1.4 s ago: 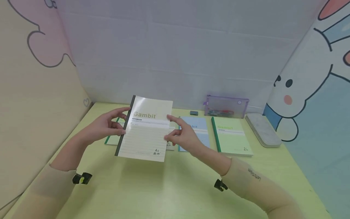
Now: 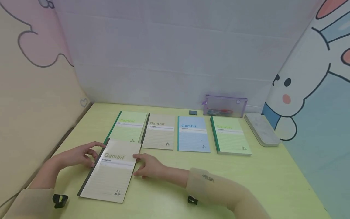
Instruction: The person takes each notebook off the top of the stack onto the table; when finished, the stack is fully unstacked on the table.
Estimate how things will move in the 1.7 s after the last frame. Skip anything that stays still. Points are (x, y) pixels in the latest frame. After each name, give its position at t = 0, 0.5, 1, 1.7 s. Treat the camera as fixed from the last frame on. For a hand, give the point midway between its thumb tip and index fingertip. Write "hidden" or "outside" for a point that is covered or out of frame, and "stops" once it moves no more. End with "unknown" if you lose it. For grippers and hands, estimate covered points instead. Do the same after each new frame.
left hand: (99, 156) (93, 164) (94, 161) (117, 138)
right hand: (132, 165) (128, 168) (131, 166) (155, 143)

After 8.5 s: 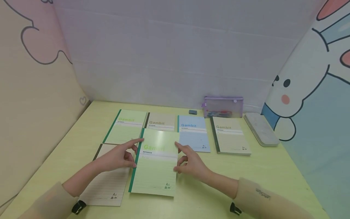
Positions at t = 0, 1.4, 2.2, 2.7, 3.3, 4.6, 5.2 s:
green notebook with green spine: (155, 161) (151, 178) stops
left hand: (140, 153) (140, 163) (163, 135) (187, 125) (207, 127) unknown
right hand: (173, 156) (170, 165) (200, 138) (224, 125) (235, 124) (236, 133) (238, 131)

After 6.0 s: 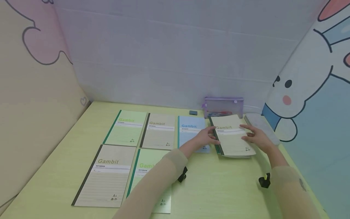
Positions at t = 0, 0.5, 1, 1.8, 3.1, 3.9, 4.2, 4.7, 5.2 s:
beige notebook with black spine: (232, 135) (231, 130) (230, 124) (221, 127) (200, 178) (199, 183) stops
left hand: (218, 134) (217, 129) (216, 123) (203, 121) (182, 165) (182, 167) (186, 152) (202, 135) (212, 132)
right hand: (240, 131) (238, 129) (240, 124) (236, 124) (210, 168) (209, 171) (216, 159) (231, 139) (241, 132)

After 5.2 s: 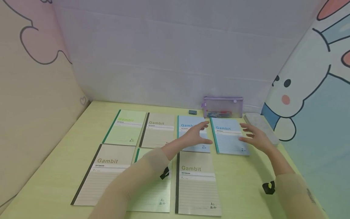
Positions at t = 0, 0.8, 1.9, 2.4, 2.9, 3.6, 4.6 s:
blue notebook with teal spine: (230, 136) (230, 136) (230, 136) (230, 135) (226, 139) (227, 137) (235, 156)
left hand: (210, 132) (215, 137) (216, 139) (215, 139) (213, 136) (215, 135) (218, 149)
right hand: (239, 131) (238, 133) (240, 133) (240, 135) (235, 136) (234, 133) (244, 147)

